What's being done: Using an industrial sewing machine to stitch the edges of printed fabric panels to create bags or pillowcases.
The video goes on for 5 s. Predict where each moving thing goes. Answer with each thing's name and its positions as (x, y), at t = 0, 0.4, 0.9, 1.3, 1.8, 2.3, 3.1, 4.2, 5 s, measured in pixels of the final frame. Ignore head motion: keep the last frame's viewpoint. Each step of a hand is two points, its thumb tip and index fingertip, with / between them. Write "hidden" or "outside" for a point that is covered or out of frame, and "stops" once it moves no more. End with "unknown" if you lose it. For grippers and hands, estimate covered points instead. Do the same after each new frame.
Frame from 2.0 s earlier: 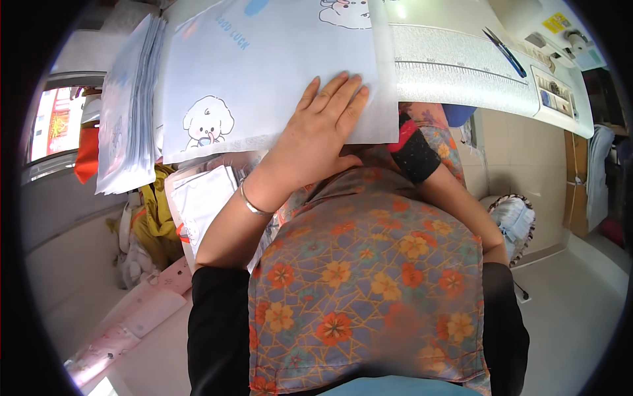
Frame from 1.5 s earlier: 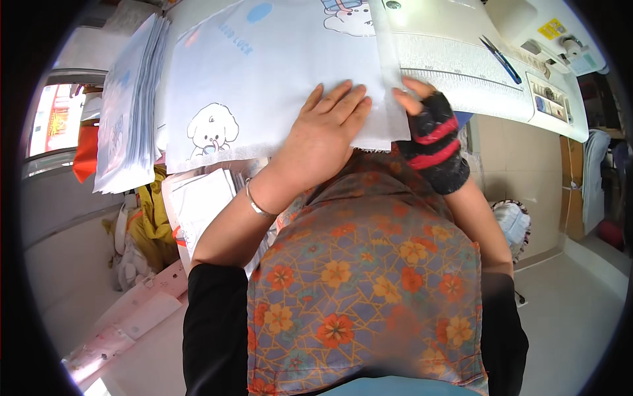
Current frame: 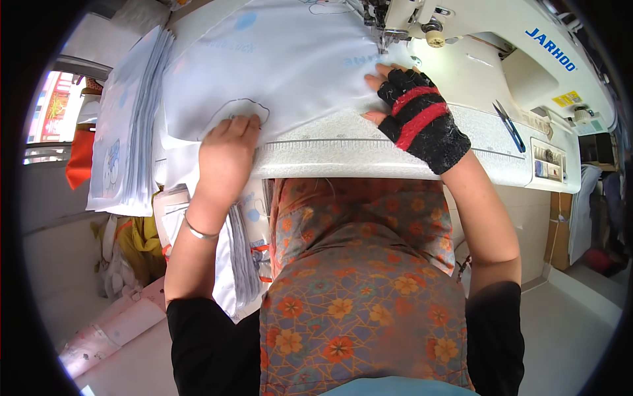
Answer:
light blue puppy-print fabric pillowcase: (272, 61) (270, 122) (299, 143) (300, 117) (286, 66) (290, 29) (253, 53) (263, 100) (268, 24)
left hand: (245, 136)/(254, 119) (332, 211)/(336, 196) (252, 199)/(239, 177) (205, 178)/(196, 167) (208, 117)/(195, 103) (214, 69)/(204, 59) (214, 162)/(221, 148) (377, 170)/(381, 154) (360, 63)/(371, 56)
right hand: (371, 111)/(376, 72) (378, 109)/(379, 84) (384, 117)/(385, 92) (386, 122)/(387, 101) (388, 122)/(391, 102) (379, 110)/(384, 76) (386, 106)/(386, 83) (405, 96)/(387, 86) (406, 99)/(385, 76)

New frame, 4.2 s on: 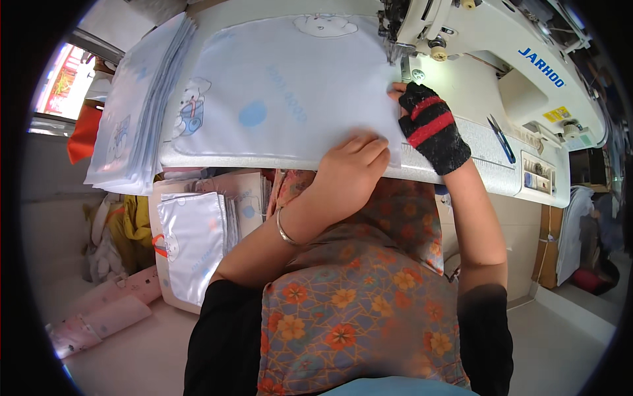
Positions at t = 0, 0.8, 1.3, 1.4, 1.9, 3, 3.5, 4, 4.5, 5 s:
light blue puppy-print fabric pillowcase: (287, 89) (296, 25) (272, 22) (264, 30) (192, 246) (173, 235) stops
light blue puppy-print fabric pillowcase: (131, 99) (131, 99) (131, 99) (131, 99) (131, 99) (126, 111) (128, 105) (274, 133) (297, 139) (294, 141)
left hand: (377, 168)/(382, 155) (369, 73)/(379, 67) (269, 62)/(278, 38) (269, 71)/(280, 50) (235, 271)/(235, 256) (141, 118)/(140, 118) (159, 104)/(164, 96) (341, 178)/(343, 172) (351, 60)/(341, 43) (345, 49)/(337, 45)
right hand: (407, 106)/(391, 95) (408, 109)/(391, 86) (412, 103)/(395, 91) (412, 102)/(396, 91) (417, 96)/(403, 84) (419, 100)/(406, 89) (416, 100)/(402, 89) (372, 153)/(363, 132) (363, 163)/(359, 130) (371, 141)/(361, 125)

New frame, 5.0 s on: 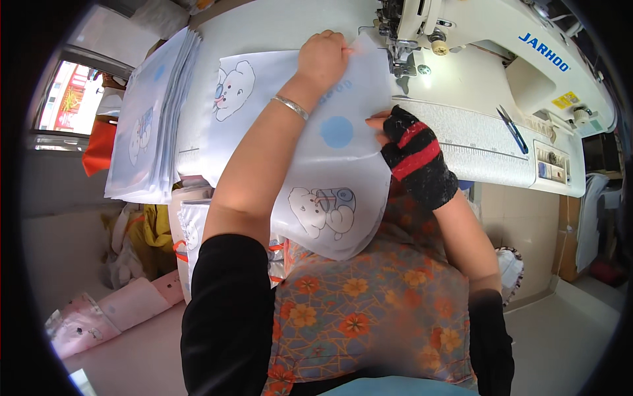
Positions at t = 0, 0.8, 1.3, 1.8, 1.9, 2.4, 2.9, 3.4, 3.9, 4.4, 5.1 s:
light blue puppy-print fabric pillowcase: (307, 144) (308, 143) (310, 140) (308, 143) (308, 144) (312, 154) (314, 154) (327, 144) (326, 145) (327, 156) (313, 134)
left hand: (349, 49)/(341, 46) (352, 53)/(342, 46) (362, 54)/(351, 40) (369, 59)/(360, 54) (371, 60)/(360, 55) (374, 69)/(360, 64) (378, 76)/(368, 67) (394, 90)/(391, 64) (268, 100)/(269, 80) (287, 112)/(282, 95) (382, 114)/(387, 90)
right hand: (382, 140)/(370, 124) (383, 143)/(366, 134) (391, 128)/(389, 101) (382, 149)/(373, 136) (385, 150)/(377, 137) (386, 163)/(379, 149) (388, 160)/(381, 148) (399, 148)/(395, 137) (395, 197)/(395, 165) (372, 210)/(363, 190) (370, 186)/(363, 173)

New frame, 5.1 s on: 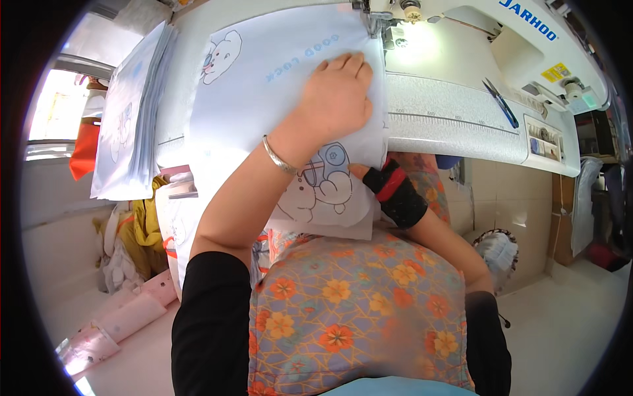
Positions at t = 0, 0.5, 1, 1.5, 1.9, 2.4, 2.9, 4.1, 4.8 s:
light blue puppy-print fabric pillowcase: (287, 114) (294, 94) (291, 99) (288, 85) (286, 45) (278, 37) (257, 82) (289, 119) (286, 116)
left hand: (360, 91)/(365, 66) (333, 163)/(352, 132) (319, 167)/(335, 141) (227, 167)/(237, 141) (224, 112)/(234, 96) (232, 96)/(240, 82) (301, 171)/(305, 160) (358, 203)/(373, 147) (339, 181)/(366, 147)
right hand: (351, 166)/(344, 154) (369, 161)/(363, 151) (401, 143)/(380, 124) (393, 142)/(374, 122) (375, 110)/(373, 83) (365, 90)/(368, 54) (385, 81)/(369, 60) (368, 181)/(361, 153) (400, 160)/(391, 148)

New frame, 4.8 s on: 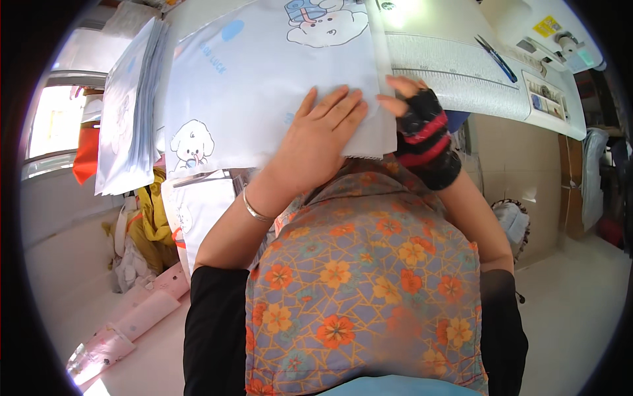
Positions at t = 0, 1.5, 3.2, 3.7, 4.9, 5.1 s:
light blue puppy-print fabric pillowcase: (277, 84) (261, 16) (283, 70) (292, 80) (277, 40) (273, 24)
left hand: (337, 144)/(361, 106) (208, 75)/(225, 46) (343, 175)/(355, 149) (194, 159)/(180, 150) (199, 104)/(186, 91) (201, 89)/(189, 75)
right hand: (398, 119)/(386, 105) (351, 48)/(349, 20) (372, 47)/(367, 33) outside (373, 57)/(365, 45) (375, 58)/(368, 47)

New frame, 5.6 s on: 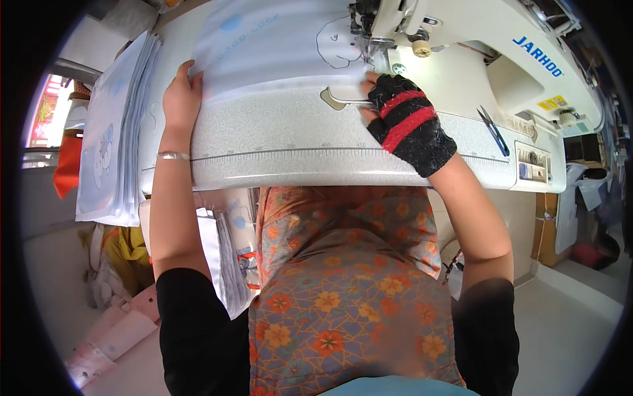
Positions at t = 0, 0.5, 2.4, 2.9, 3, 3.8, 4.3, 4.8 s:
light blue puppy-print fabric pillowcase: (282, 38) (276, 41) (265, 128) (264, 69) (265, 58) (248, 38) (249, 157) (184, 273)
left hand: (199, 73)/(192, 61) (196, 82)/(191, 75) (365, 203)/(375, 191) (359, 131)/(370, 118) (356, 115)/(366, 105) (300, 57)/(307, 33) (286, 221)/(291, 200) (215, 269)/(210, 256)
right hand: (369, 113)/(366, 90) (372, 111)/(368, 89) (396, 100)/(373, 84) (393, 103)/(374, 89) (394, 106)/(373, 88) (395, 93)/(380, 85) (401, 86)/(390, 84) (416, 77)/(403, 70)

